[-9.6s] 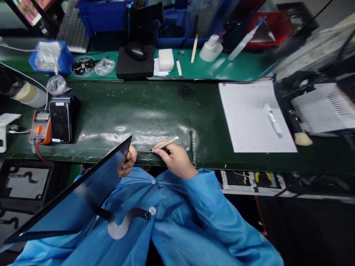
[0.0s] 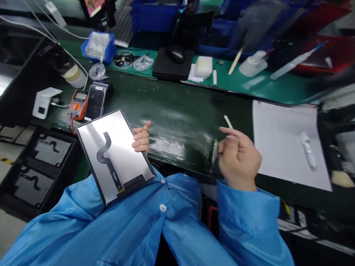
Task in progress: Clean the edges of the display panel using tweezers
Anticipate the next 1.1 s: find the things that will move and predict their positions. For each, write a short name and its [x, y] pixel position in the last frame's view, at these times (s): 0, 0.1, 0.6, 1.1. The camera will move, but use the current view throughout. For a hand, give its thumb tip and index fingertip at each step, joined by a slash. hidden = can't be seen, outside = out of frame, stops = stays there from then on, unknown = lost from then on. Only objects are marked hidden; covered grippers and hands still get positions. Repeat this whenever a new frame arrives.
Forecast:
display panel with flex cable: [115, 157] [115, 157] [122, 156] [130, 154]
right hand: [227, 135]/[217, 132] [202, 135]/[199, 129] [150, 173]/[146, 164] [154, 178]/[150, 175]

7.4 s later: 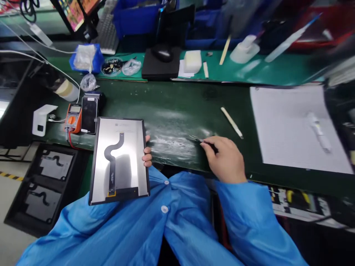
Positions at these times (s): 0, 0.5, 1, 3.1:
metal tweezers: [207, 144] [166, 178] [163, 180] [162, 181]
left hand: [135, 137]/[149, 138] [133, 140]/[152, 140] [136, 141]/[152, 142] [139, 142]/[156, 144]
right hand: [203, 143]/[201, 143] [169, 180]/[162, 175] [167, 181]/[162, 178] [168, 182]/[160, 180]

